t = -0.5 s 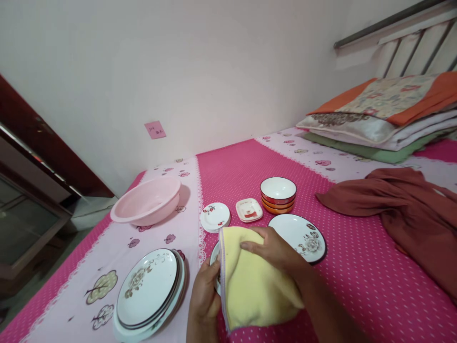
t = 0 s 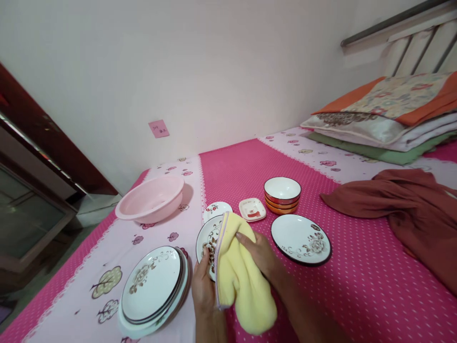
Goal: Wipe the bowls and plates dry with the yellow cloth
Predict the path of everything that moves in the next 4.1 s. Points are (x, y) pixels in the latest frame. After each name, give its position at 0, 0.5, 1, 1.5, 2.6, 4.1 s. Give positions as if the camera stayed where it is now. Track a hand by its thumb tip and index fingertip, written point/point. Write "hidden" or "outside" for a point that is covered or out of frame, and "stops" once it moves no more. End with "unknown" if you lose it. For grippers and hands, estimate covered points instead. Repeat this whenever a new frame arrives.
yellow cloth: (243, 272) (264, 280) (246, 277) (239, 277) (237, 275) (243, 261)
white plate with brown flowers: (214, 247) (232, 269) (215, 256) (213, 246) (211, 243) (222, 230)
left hand: (211, 245)/(214, 240) (223, 250)/(224, 240) (210, 243)/(210, 239) (198, 244)/(199, 241) (194, 249)/(204, 255) (219, 241)/(222, 241)
right hand: (235, 232)/(233, 234) (245, 240)/(240, 243) (237, 237)/(232, 240) (234, 237)/(228, 240) (231, 235)/(223, 238) (240, 227)/(235, 231)

